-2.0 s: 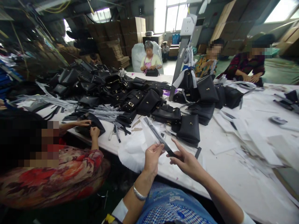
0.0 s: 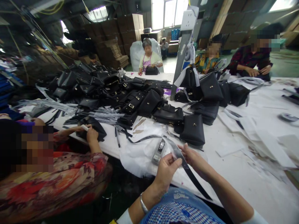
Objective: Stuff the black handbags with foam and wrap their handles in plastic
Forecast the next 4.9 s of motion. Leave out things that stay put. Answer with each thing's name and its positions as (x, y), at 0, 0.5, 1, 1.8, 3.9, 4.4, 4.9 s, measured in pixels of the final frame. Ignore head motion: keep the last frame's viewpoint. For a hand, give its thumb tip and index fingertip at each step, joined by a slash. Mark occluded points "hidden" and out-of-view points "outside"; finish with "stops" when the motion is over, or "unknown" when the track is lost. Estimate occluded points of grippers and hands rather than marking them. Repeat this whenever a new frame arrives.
black strap in plastic sleeve: (178, 156) (183, 150) (145, 121) hidden hidden hidden hidden
black handbag with gold clasp: (192, 129) (192, 129) (192, 129) (192, 129) (230, 114) (226, 73) (211, 88)
left hand: (183, 159)/(184, 157) (148, 163)/(153, 167) (101, 112)/(104, 114) (165, 167)/(168, 167) (260, 66)/(243, 78) (246, 56)/(248, 52) (204, 143)/(206, 140)

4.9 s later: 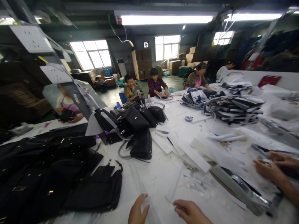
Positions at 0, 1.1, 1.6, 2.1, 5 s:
black handbag with open flap: (96, 189) (113, 194) outside outside hidden
left hand: (146, 204)/(148, 195) (100, 200)/(101, 198) (50, 156)/(54, 155) (135, 153)/(134, 153) outside

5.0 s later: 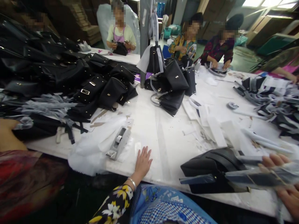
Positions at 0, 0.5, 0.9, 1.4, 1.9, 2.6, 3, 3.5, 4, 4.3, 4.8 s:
black handbag with plastic-wrapped handle: hidden (188, 169) (178, 149) (189, 165) (191, 174) (186, 171) (187, 170) (184, 168) (183, 167) (179, 172) (180, 171)
thin white protective sheet: hidden hidden hidden hidden hidden hidden hidden hidden (263, 136) (192, 166) (184, 165)
left hand: (150, 158)/(151, 150) (161, 156)/(169, 153) (162, 157)/(154, 149) (165, 167)/(162, 158) (187, 193)/(191, 175) (181, 185)/(191, 179) (180, 180)/(189, 176) unknown

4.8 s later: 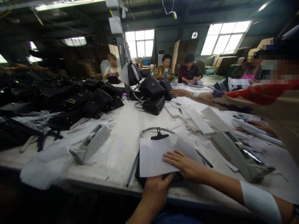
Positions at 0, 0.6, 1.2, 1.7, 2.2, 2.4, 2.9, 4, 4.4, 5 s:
black handbag with plastic-wrapped handle: (161, 165) (164, 168) (165, 165) (165, 159) (166, 163) (166, 163) (166, 162) (167, 160) (167, 157) (167, 157)
left hand: (167, 184)/(176, 170) (168, 184)/(172, 171) (176, 195)/(179, 184) (169, 174)/(171, 159) (170, 176)/(170, 160) (170, 176)/(170, 160) (172, 176)/(169, 162) (162, 154)/(158, 146) (162, 153)/(157, 148) (160, 151)/(156, 149)
right hand: (177, 171)/(162, 159) (184, 173)/(164, 165) (181, 176)/(166, 164) (181, 174)/(170, 160) (177, 168)/(170, 164) (178, 169)/(170, 166) (177, 168)/(168, 159) (171, 152)/(168, 146) (173, 149)/(173, 147) (173, 148)/(175, 148)

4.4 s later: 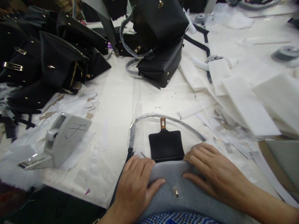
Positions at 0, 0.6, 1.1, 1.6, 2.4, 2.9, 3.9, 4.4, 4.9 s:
black handbag with plastic-wrapped handle: (172, 187) (171, 185) (171, 185) (171, 184) (173, 186) (171, 193) (170, 196) (171, 193) (174, 195)
thin white protective sheet: (174, 188) (173, 185) (173, 184) (175, 187) (186, 198) (187, 203) (169, 212) (178, 205) (179, 207)
white rectangular foam pad: hidden hidden hidden hidden hidden hidden hidden (284, 132) (205, 145)
left hand: (163, 179)/(156, 165) (160, 177)/(153, 166) (158, 170)/(153, 158) (157, 170)/(162, 161) outside/(174, 182) outside/(174, 183) outside outside outside
right hand: (185, 171)/(185, 165) (187, 172)/(189, 167) (183, 159)/(191, 162) (179, 153)/(186, 158) (180, 152)/(175, 140) (175, 183)/(165, 172) (175, 205)/(173, 203) (217, 142)/(216, 126) (262, 175)/(233, 152)

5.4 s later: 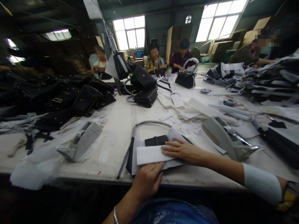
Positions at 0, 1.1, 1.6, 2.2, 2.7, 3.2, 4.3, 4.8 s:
white rectangular foam pad: (155, 154) (161, 152) (163, 152) (162, 152) (162, 149) (162, 148) (162, 152) (160, 152)
white foam roll: hidden hidden (219, 99) (157, 132) (187, 180) hidden hidden hidden
left hand: (161, 173)/(165, 162) (161, 164)/(164, 154) (161, 164)/(163, 154) (167, 171)/(164, 152) (160, 164)/(164, 150) (163, 168)/(163, 149) (164, 162)/(172, 152) (162, 163)/(170, 153)
right hand: (176, 156)/(163, 153) (202, 106)/(200, 105) (223, 98)/(221, 104) (170, 135)/(164, 129) (204, 172)/(195, 168) (172, 166)/(164, 163) (199, 160)/(198, 149) (194, 153)/(187, 151)

